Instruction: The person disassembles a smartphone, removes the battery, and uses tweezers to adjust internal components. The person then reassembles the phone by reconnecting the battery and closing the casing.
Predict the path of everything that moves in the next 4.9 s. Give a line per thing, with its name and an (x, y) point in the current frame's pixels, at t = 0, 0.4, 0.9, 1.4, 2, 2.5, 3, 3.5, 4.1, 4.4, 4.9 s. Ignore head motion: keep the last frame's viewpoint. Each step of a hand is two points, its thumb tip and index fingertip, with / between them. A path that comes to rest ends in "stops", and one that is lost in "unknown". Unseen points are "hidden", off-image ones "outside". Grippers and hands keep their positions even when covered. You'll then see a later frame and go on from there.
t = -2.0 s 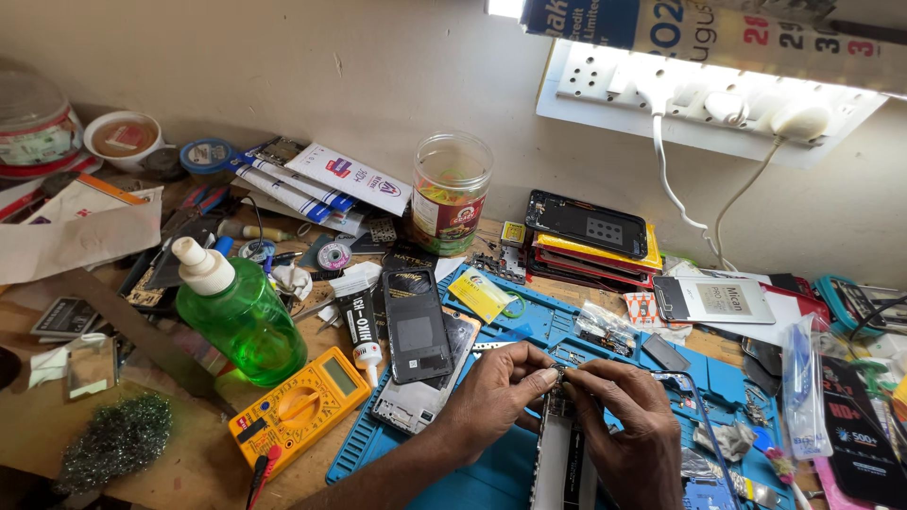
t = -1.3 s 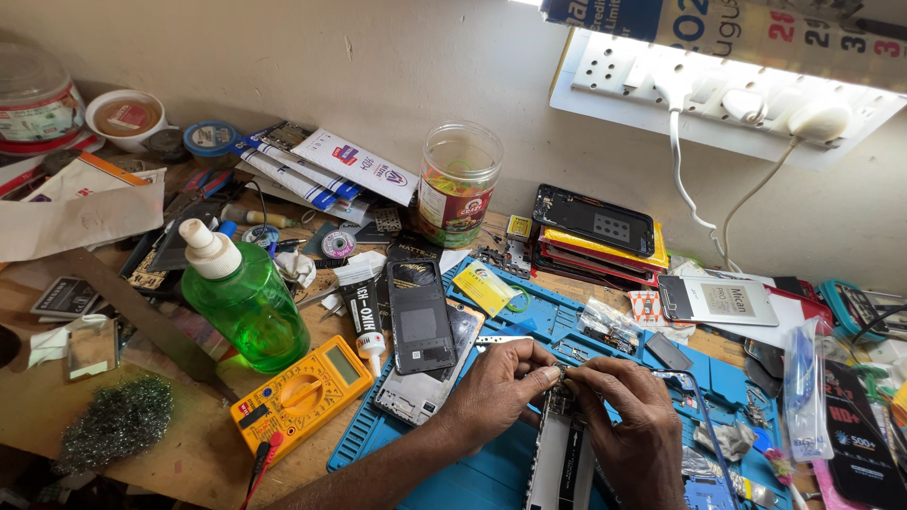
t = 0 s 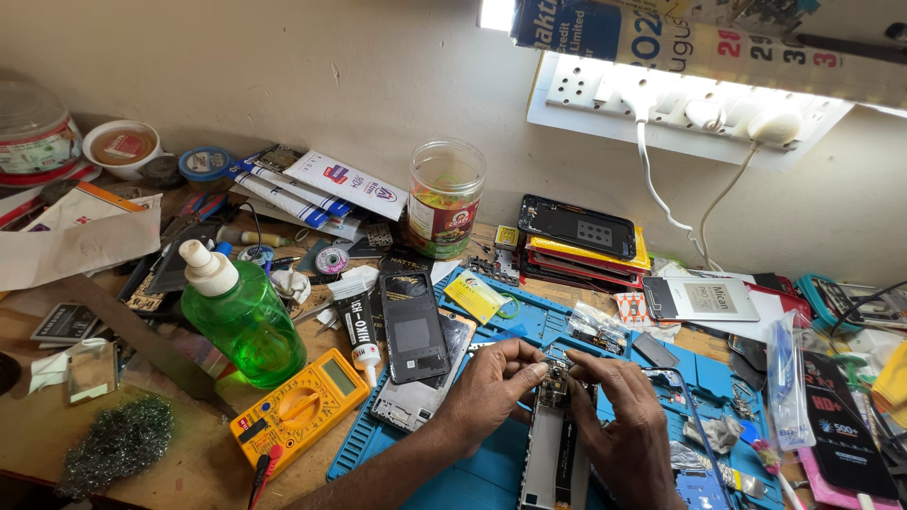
opened smartphone chassis: (557, 442) (559, 446) (568, 453) (571, 458) (560, 459) (502, 482) (498, 486) (500, 486) (499, 485) (506, 489) (511, 494)
left hand: (544, 366)/(549, 369) (553, 373)/(559, 370) (571, 386)/(574, 381) (570, 391)/(572, 382) (554, 372)/(564, 370) (553, 423)/(555, 424) (552, 428)/(555, 428) (552, 431)/(557, 427) (553, 433)/(553, 430) stops
right hand: (570, 389)/(572, 352) (576, 393)/(579, 353) (590, 399)/(599, 355) (592, 399)/(597, 341) (620, 401)/(620, 355) (585, 472)/(564, 443) (572, 477)/(563, 450) (565, 469)/(564, 447) (574, 447)/(568, 431) (565, 442)/(556, 437) (577, 437)/(562, 440)

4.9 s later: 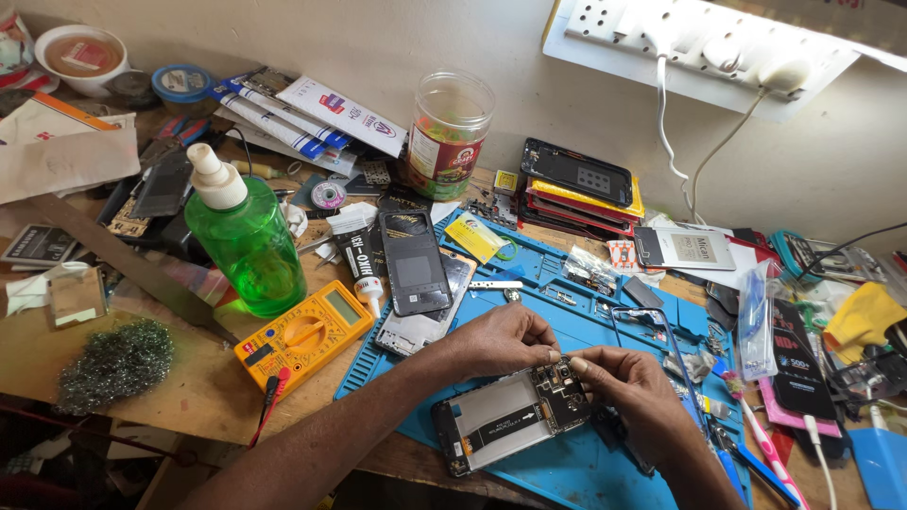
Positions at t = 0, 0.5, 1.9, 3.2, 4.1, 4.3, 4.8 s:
opened smartphone chassis: (512, 417) (511, 426) (520, 430) (549, 422) (549, 425) (543, 429) (552, 426)
left hand: (555, 360)/(549, 363) (556, 380)/(551, 373) (564, 371)/(558, 367) (561, 344)/(557, 338) (548, 349)/(555, 339) (549, 352)/(557, 343) (558, 347)/(566, 340)
right hand: (576, 365)/(559, 370) (576, 382)/(563, 376) (585, 380)/(567, 367) (597, 359)/(588, 338) (581, 385)/(570, 355) (573, 391)/(566, 359) (603, 376)/(600, 339)

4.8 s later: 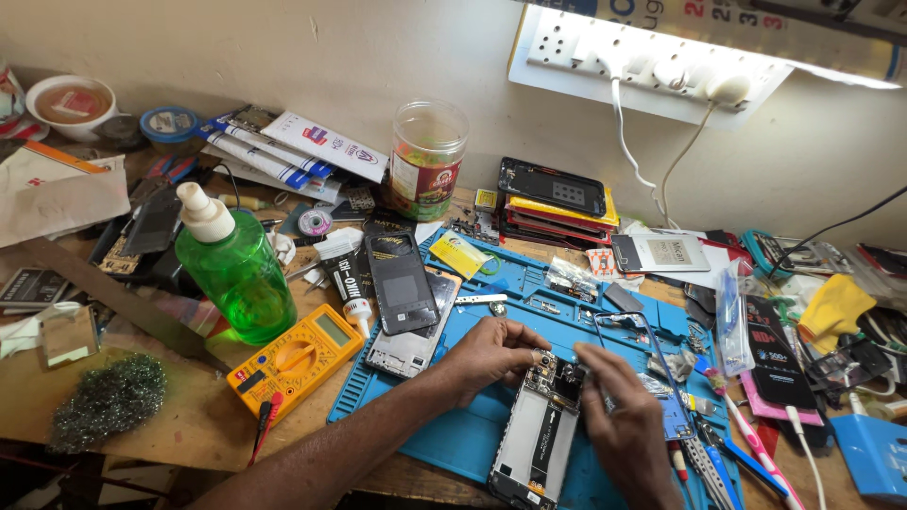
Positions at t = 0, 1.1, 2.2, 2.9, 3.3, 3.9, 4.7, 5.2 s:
opened smartphone chassis: (540, 432) (557, 401) (570, 405) (568, 407) (568, 405) (565, 408) (566, 422) (539, 426)
left hand: (541, 355)/(549, 348) (548, 320)/(552, 334) (542, 325)/(550, 344) (549, 341)/(554, 346) (549, 342)/(558, 347) (554, 346)/(559, 359) (564, 361)/(571, 365) (509, 368)/(519, 368)
right hand: (584, 379)/(579, 344) (594, 337)/(577, 342) (579, 353)/(571, 343) (584, 349)/(575, 345) (586, 351)/(577, 350) (576, 334)/(566, 331) (581, 349)/(567, 352) (549, 357)/(539, 360)

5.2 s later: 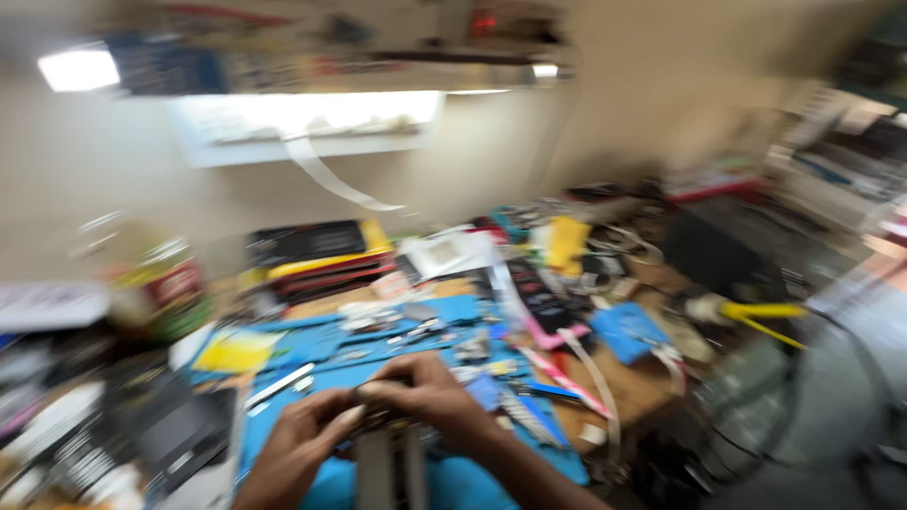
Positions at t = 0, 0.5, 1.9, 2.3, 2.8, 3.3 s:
opened smartphone chassis: (390, 460) outside (398, 422) (360, 425) (372, 430) (371, 461)
right hand: (366, 394)/(365, 400) (200, 466)/(209, 464) (483, 393)/(450, 384) (439, 465)/(447, 411) (403, 508)/(422, 422) outside/(426, 419)

